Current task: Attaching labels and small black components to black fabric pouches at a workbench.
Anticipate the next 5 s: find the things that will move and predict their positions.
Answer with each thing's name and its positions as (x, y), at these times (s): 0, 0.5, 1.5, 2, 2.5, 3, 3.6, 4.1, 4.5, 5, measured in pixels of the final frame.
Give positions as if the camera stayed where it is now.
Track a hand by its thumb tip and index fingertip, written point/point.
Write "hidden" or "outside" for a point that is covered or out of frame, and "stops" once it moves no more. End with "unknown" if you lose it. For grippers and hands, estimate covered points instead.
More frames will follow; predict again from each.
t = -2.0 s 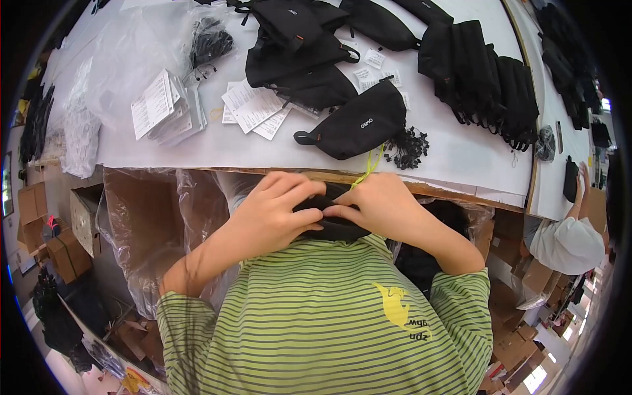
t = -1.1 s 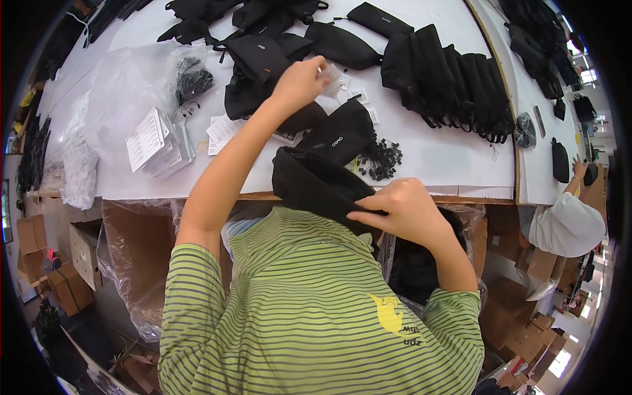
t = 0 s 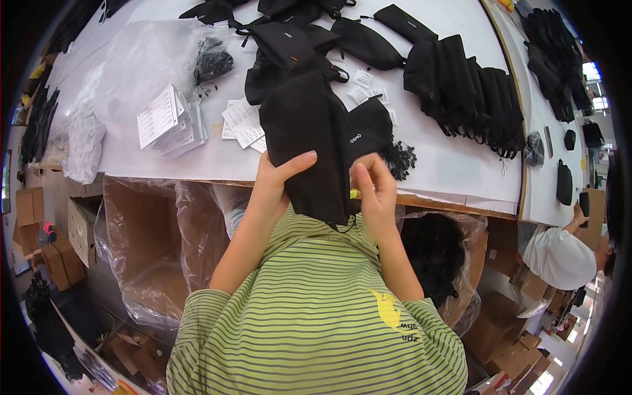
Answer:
black fabric pouch: (308, 148) (326, 171) (314, 136) (377, 119) (464, 67) (485, 77) (473, 70) stops
black fabric pouch: (367, 128) (367, 128) (367, 128) (367, 128) (355, 137) (343, 136) (239, 80) (226, 95) (222, 93) (340, 104)
folded black and white hang tag: hidden hidden hidden hidden hidden hidden hidden (292, 122) (303, 113) (406, 124)
left hand: (312, 155)/(307, 136) (329, 168)/(328, 149) (282, 139)/(276, 113) (268, 121)/(273, 115) (325, 157)/(317, 135) (306, 144)/(302, 139) (204, 109)/(202, 107) (199, 125)/(197, 123) (195, 125)/(193, 122) (321, 109)/(311, 90)
right hand: (353, 166)/(356, 175) (366, 134)/(371, 128) (341, 185)/(349, 138) (415, 139)/(408, 119) (475, 85)/(480, 87) (494, 87)/(493, 91) (336, 123)/(347, 112) (298, 136)/(292, 115) (324, 105)/(328, 105) (423, 118)/(417, 117)

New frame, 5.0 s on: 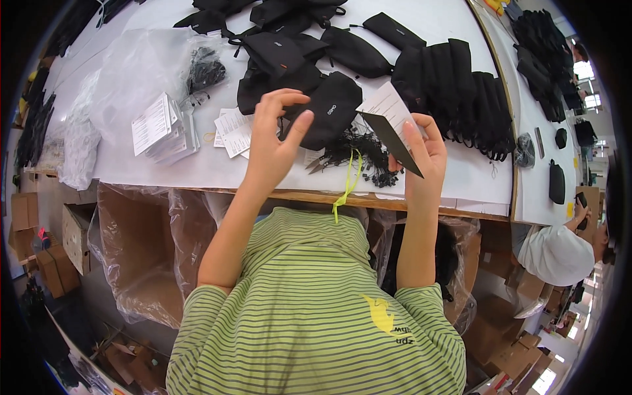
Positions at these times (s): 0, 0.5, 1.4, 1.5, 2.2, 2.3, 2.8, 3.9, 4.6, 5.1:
folded black and white hang tag: (392, 128) (361, 190) (329, 213) (328, 213) (361, 199) (349, 198) (322, 168) (328, 164) (301, 197) (301, 199)
thin black tag string: hidden hidden hidden hidden hidden hidden (344, 165) (361, 155) (325, 189) (314, 191)
left hand: (309, 116)/(299, 98) (325, 176)/(325, 172) (328, 184)/(331, 171) (327, 183)/(329, 172) (276, 160)/(276, 163) (284, 158)/(278, 151) (325, 184)/(327, 169) (297, 168)/(291, 164) (279, 141)/(275, 133) (285, 202)/(279, 186)
right hand: (409, 122)/(403, 122) (378, 163)/(363, 181) (339, 172)/(329, 186) (340, 172)/(331, 185) (377, 162)/(369, 176) (370, 160)/(360, 167) (352, 159)/(343, 159) (405, 145)/(398, 152) (336, 186)/(335, 187) (323, 189)/(323, 190)

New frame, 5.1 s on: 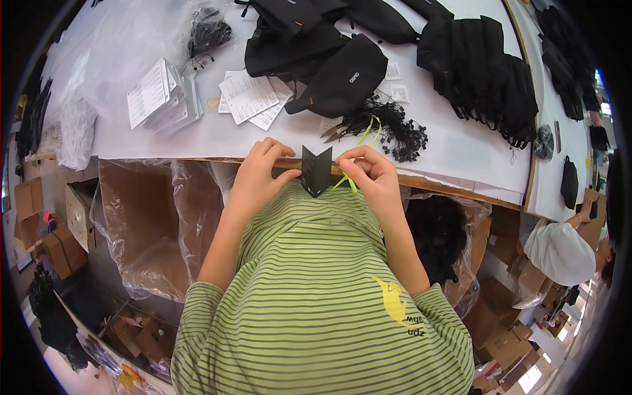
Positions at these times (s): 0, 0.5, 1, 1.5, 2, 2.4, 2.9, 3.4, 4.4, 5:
black fabric pouch: (346, 77) (346, 77) (346, 77) (346, 77) (353, 103) (350, 108) (356, 107) stops
folded black and white hang tag: (316, 171) (317, 172) (322, 173) (322, 174) (334, 178) (330, 185) (323, 186) (330, 193) stops
thin black tag string: (331, 163) (330, 156) (319, 162) (317, 148) (333, 155) (330, 162) (329, 153) (340, 159) (350, 160) (345, 163)
left hand: (297, 172)/(291, 155) (300, 171)/(297, 165) (309, 172)/(306, 164) (302, 138)/(296, 131) (320, 150)/(329, 146) (324, 164)/(327, 159) (302, 147)/(308, 147) (334, 163)/(332, 160) (339, 171)/(338, 167) (338, 172)/(338, 169)
right hand: (341, 161)/(341, 162) (336, 162)/(336, 163) (330, 166)/(330, 165) (324, 165)/(325, 163) (340, 160)/(343, 161) (331, 172)/(335, 170) (340, 160)/(337, 159) (369, 159)/(371, 136) (359, 156)/(357, 158) (352, 159)/(347, 162)

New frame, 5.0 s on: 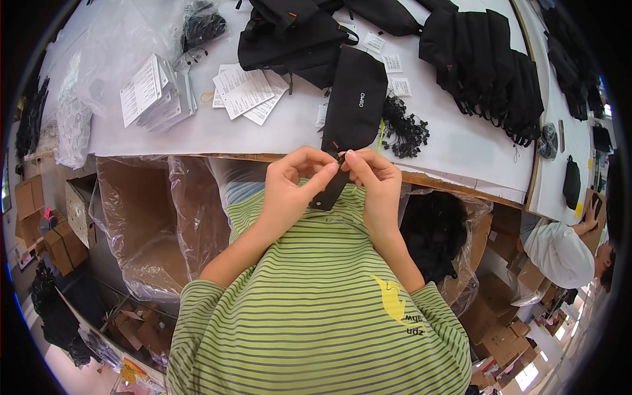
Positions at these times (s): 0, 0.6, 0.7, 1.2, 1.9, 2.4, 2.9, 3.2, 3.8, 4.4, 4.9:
black fabric pouch: (354, 99) (354, 99) (354, 100) (371, 98) (343, 130) (333, 122) (299, 104) (273, 130) (313, 193) (315, 178) (320, 187)
folded black and white hang tag: (329, 192) (326, 194) (326, 194) (365, 187) (357, 181) (351, 175) (393, 153) (431, 134) (404, 115) (411, 107) hidden
left hand: (333, 169)/(333, 166) (335, 171)/(322, 159) (336, 172)/(321, 160) (367, 216)/(367, 206) (323, 141)/(333, 125) (306, 134)/(319, 118) (280, 116)/(272, 106) (262, 144)/(252, 133) (303, 210)/(293, 196) (300, 192)/(294, 176) (321, 161)/(315, 151)
right hand: (348, 156)/(343, 158) (346, 167)/(344, 171) (345, 169)/(343, 173) (354, 128)/(373, 108) (385, 142)/(381, 132) (375, 135)/(370, 119) (370, 162)/(373, 135) (434, 138)/(434, 135) (417, 110)/(401, 117) (412, 109)/(411, 131) (335, 198)/(346, 186)

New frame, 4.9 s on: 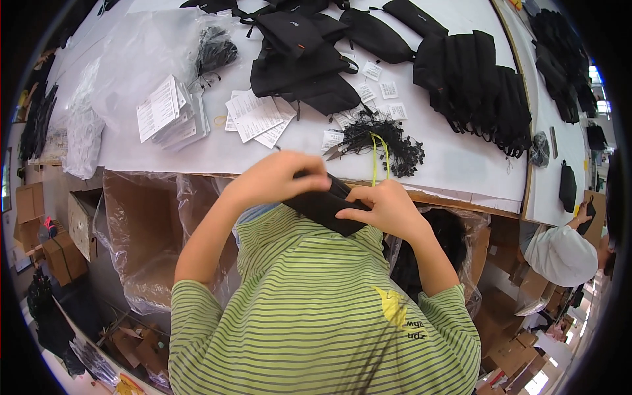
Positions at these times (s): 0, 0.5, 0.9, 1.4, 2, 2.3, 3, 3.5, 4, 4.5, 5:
black fabric pouch: (326, 205) (334, 187) (345, 148) (310, 127) (341, 169) (342, 170) (314, 160) (292, 135) (290, 131) (289, 118) (314, 152)
small white sachet: (364, 93) (370, 76) hidden hidden hidden hidden hidden hidden hidden hidden hidden
left hand: (326, 182)/(320, 173) (377, 87)/(367, 76) (328, 131)/(318, 96) (318, 138)/(313, 122) (345, 165)/(345, 151) (345, 166)/(346, 149) (306, 83)/(313, 94) (282, 51)/(295, 55) (271, 46)/(291, 48) (252, 48)/(270, 48) (260, 123)/(273, 121)
right hand: (339, 216)/(349, 205) (360, 214)/(369, 206) (373, 180)/(383, 175) (380, 155)/(362, 155) (385, 131)/(393, 128) (388, 130)/(394, 128) (344, 178)/(347, 171) (323, 205)/(325, 196) (322, 197)/(324, 191) (343, 164)/(353, 146) (345, 177)/(357, 147)

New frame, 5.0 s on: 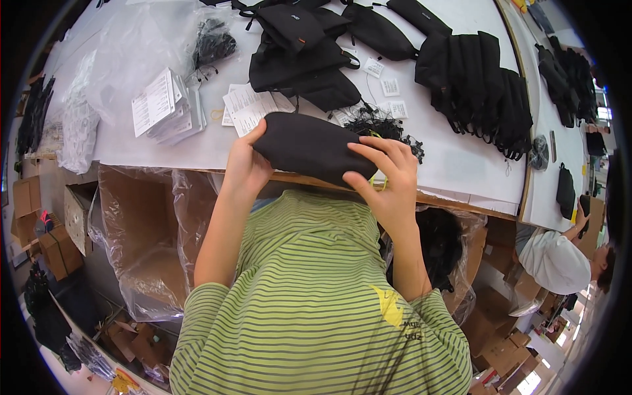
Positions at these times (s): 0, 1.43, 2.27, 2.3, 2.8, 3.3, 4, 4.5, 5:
black fabric pouch: (314, 148) (515, 82) (508, 86) stops
folded black and white hang tag: hidden (247, 108) (245, 111) (245, 111) (258, 126) (318, 151) (326, 141) (341, 158) (346, 181)
thin black tag string: hidden hidden (400, 115) (411, 120) (429, 135) (433, 131) (433, 133) (363, 149) (359, 154)
left hand: (259, 117)/(273, 115) (255, 113)/(239, 91) (232, 113)/(223, 100) (230, 116)/(221, 105) (269, 134)/(243, 108) (327, 157)/(322, 137) (326, 147)/(324, 130) (338, 170)/(336, 133) (341, 175)/(347, 151)
right hand: (345, 175)/(358, 145) (516, 91)/(523, 88) (414, 117)/(419, 118) (424, 123)/(427, 123) (428, 139)/(435, 133) (428, 130)/(431, 132) (427, 139)/(432, 137) (354, 151)/(359, 143) (353, 158)/(354, 155)

